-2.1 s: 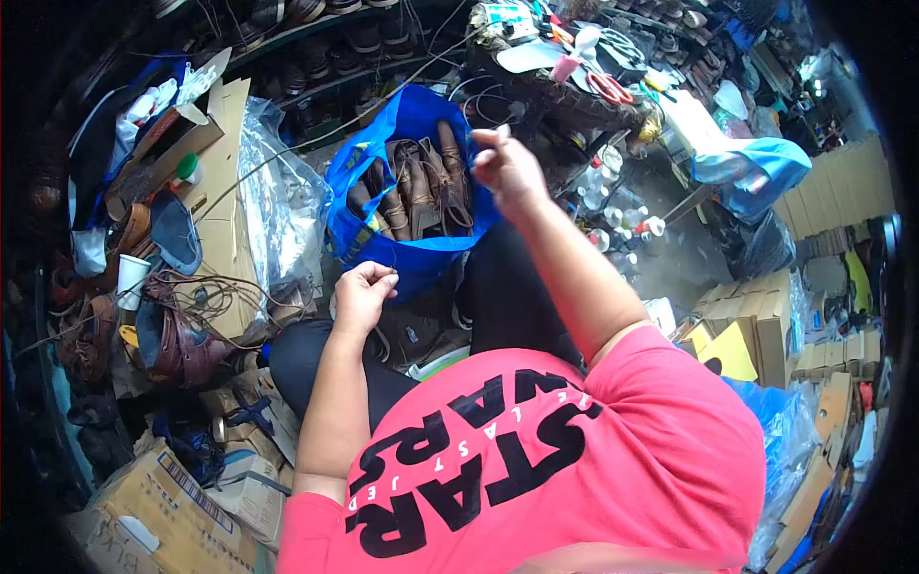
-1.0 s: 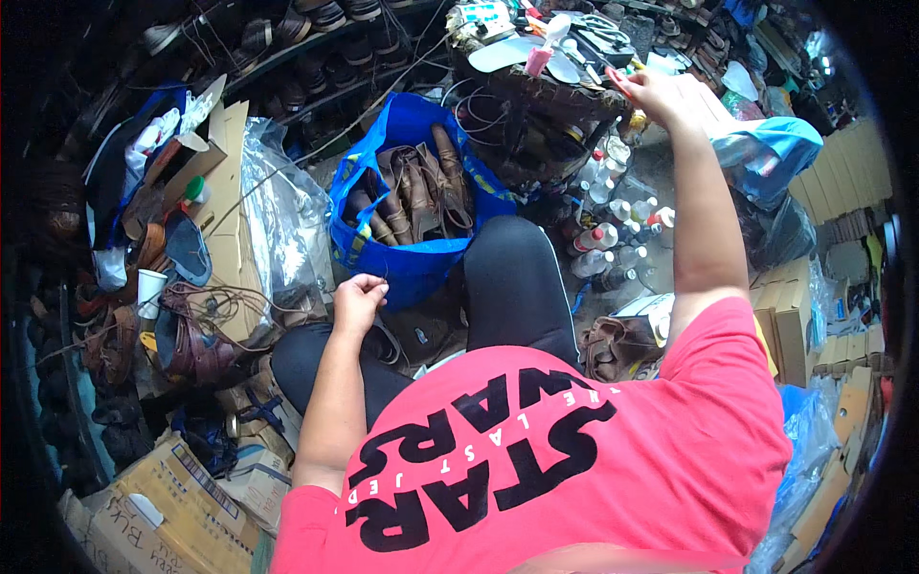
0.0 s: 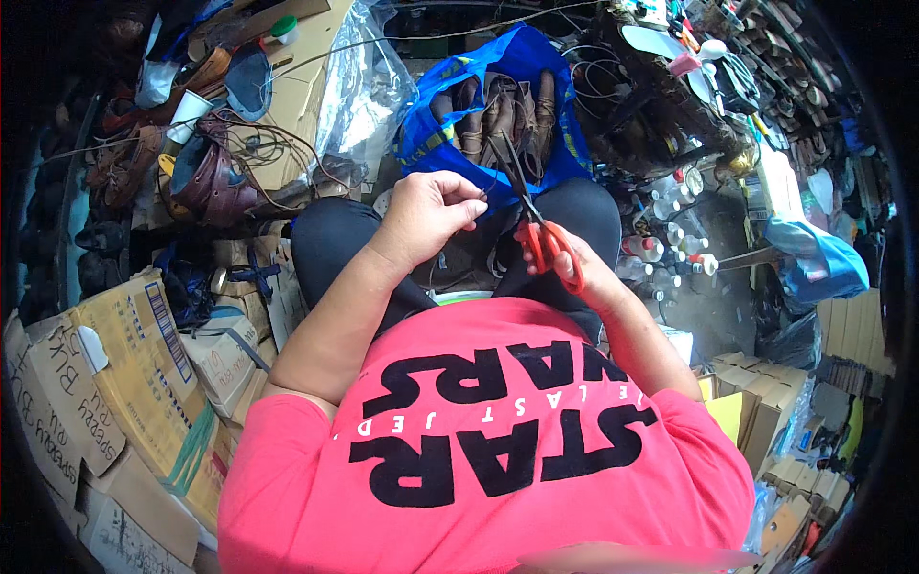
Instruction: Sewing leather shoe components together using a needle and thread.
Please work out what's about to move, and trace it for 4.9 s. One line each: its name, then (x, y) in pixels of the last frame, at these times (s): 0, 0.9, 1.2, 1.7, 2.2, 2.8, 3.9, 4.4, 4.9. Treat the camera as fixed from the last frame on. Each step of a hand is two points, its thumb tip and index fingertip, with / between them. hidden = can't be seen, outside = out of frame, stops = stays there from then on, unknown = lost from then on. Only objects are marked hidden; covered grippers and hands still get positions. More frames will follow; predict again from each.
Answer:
red-handled scissors: (531, 215) (525, 217) (527, 215) (529, 215) (635, 169) (715, 107) (704, 86) stops
dark sewing thread: (490, 191) (489, 198) (493, 196) (496, 196) (490, 199) hidden (493, 180) (487, 177) (484, 171)
right hand: (560, 258)/(522, 228) (535, 266)/(520, 241) (534, 264)/(521, 242) (533, 258)/(528, 245) (621, 201)/(616, 189) (715, 120)/(721, 130) (515, 173)/(499, 160) (503, 159)/(491, 153) (502, 179)/(496, 177)

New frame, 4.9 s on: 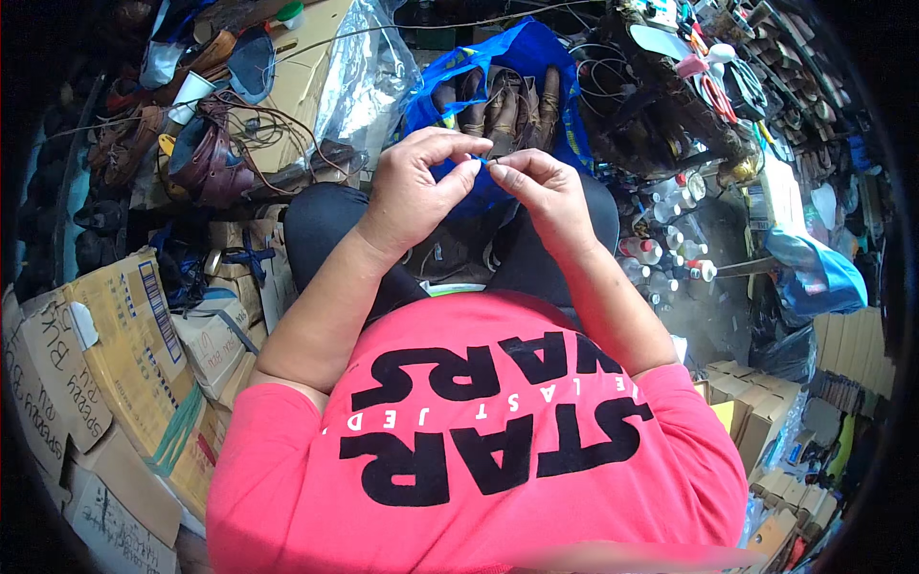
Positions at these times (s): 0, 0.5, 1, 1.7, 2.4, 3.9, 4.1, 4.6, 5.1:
left hand: (475, 166)/(483, 145) (478, 174)/(479, 168) (449, 129)/(450, 123) (480, 143)/(476, 142) (485, 143)/(482, 148) (493, 171)/(498, 161) stops

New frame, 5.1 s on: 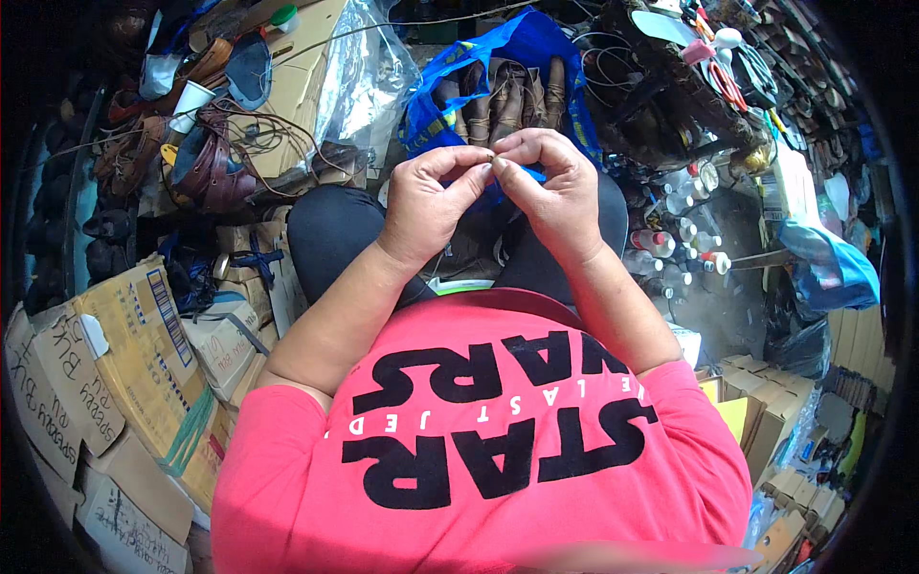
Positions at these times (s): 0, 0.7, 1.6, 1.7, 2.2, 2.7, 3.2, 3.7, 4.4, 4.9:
left hand: (488, 169)/(491, 157) (489, 172)/(490, 158) (489, 171)/(492, 159) (490, 172)/(493, 159) (490, 173)/(493, 161) (490, 175)/(491, 161) (486, 167)/(491, 148) (455, 133)/(456, 127) (489, 143)/(494, 147) (514, 178)/(519, 164)

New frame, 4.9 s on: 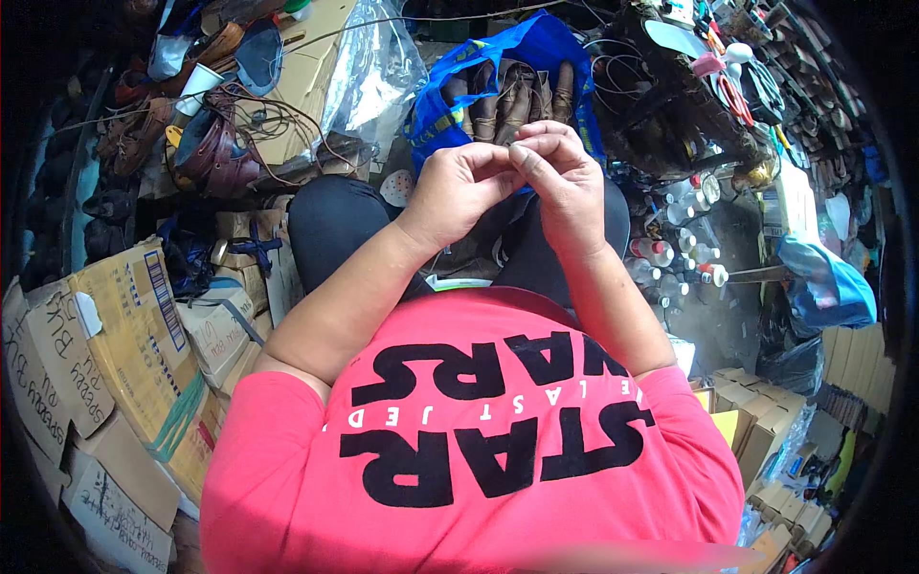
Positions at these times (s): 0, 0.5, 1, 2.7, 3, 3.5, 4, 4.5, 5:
dark sewing thread: (514, 162) (504, 159) (505, 160) (506, 158) (507, 157) (497, 154) (450, 136) (454, 141) (447, 137)
sewing needle: hidden (507, 155) (508, 158) (508, 154) (511, 153) (498, 168) (468, 160) (343, 43) (315, 53)
left hand: (519, 178)/(525, 164) (503, 168)/(507, 158) (502, 169)/(504, 159) (498, 173)/(503, 159) (500, 173)/(506, 158) (492, 158)/(494, 151) (433, 129)/(436, 128) (451, 148)/(451, 149) (440, 146)/(442, 150)
right hand: (518, 156)/(518, 154) (511, 164)/(516, 165) (513, 169)/(516, 169) (511, 162)/(512, 165) (515, 159)/(515, 161) (503, 166)/(492, 155) (468, 172)/(465, 158) (350, 48)/(350, 44) (313, 53)/(318, 48)

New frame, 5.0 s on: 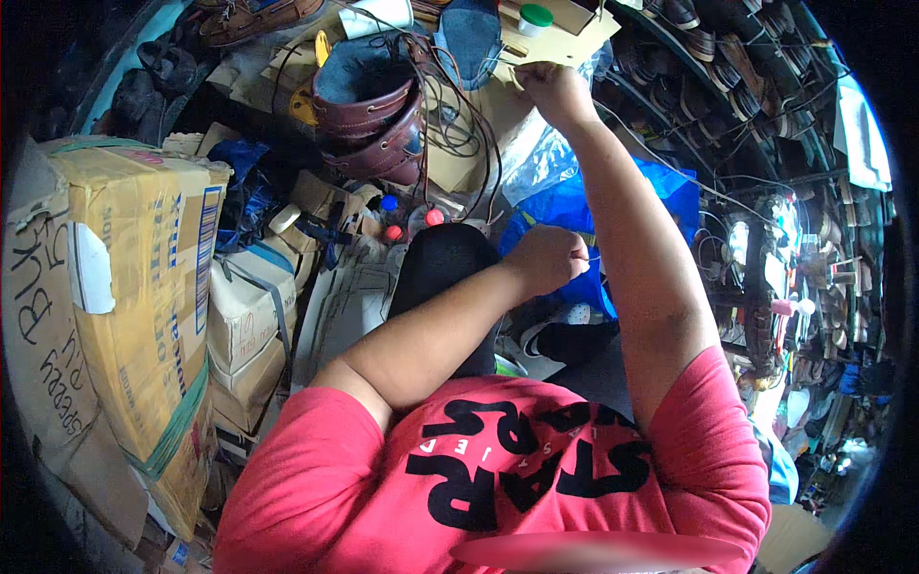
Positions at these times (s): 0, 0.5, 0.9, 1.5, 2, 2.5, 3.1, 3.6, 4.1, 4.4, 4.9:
dark sewing thread: (592, 258) (584, 249) (589, 242) (507, 243) (477, 198) (470, 272) (468, 264) (466, 279) (508, 353) (645, 310) (639, 313)
sewing needle: hidden hidden hidden (544, 107) (595, 127) (603, 116) (667, 138) (626, 256) (644, 286) (651, 307) (639, 310)
left hand: (585, 265)/(578, 263) (583, 255)/(571, 253) (586, 241)/(569, 239) (525, 126)/(540, 142) (484, 24)/(493, 17) (519, 110)/(519, 103) (487, 56)/(486, 55) (534, 53)/(530, 48) (637, 297)/(641, 282) (635, 310)/(636, 301) (636, 315)/(638, 309)
right hand: (515, 78)/(517, 73) (491, 62)/(492, 55) (507, 41)/(507, 37) (550, 120)/(551, 99) (589, 138)/(588, 118) (601, 126)/(600, 107) (662, 154)/(660, 136) (661, 250)/(661, 224) (646, 306)/(651, 284) (656, 311)/(658, 298) (638, 324)/(640, 313)

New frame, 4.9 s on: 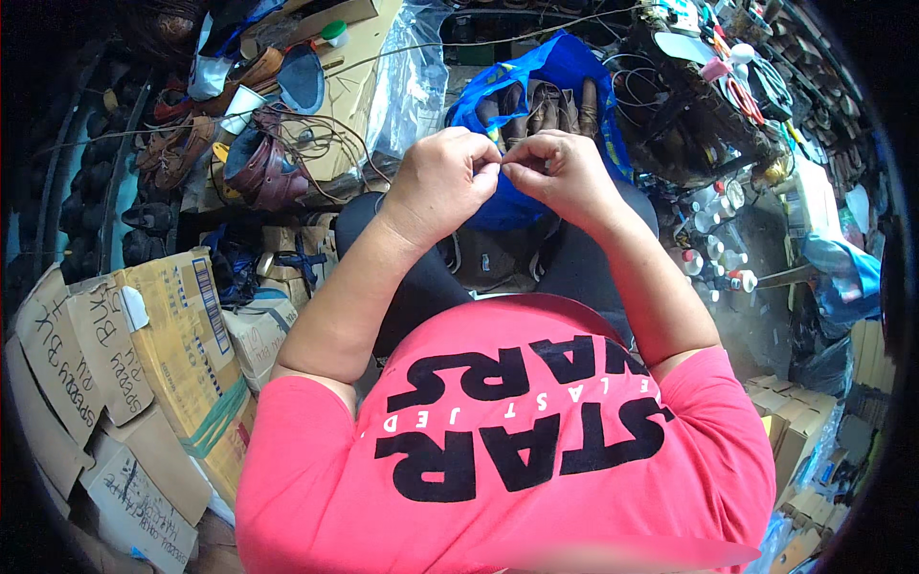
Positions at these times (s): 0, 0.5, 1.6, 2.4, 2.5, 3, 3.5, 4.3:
dark sewing thread: (501, 162) (496, 166) (492, 159) (497, 152) (499, 152) (500, 157) (493, 155) (519, 158)
sewing needle: (507, 161) (508, 157) (498, 154) (501, 146) (503, 144) (517, 142) (498, 154) (543, 149)
right hand: (513, 172)/(513, 163) (514, 167)/(514, 157) (508, 162)/(503, 149) (511, 150)/(505, 135) (510, 148)/(508, 139) (518, 135)/(515, 138) (501, 163)/(498, 161) (549, 142)/(549, 140)

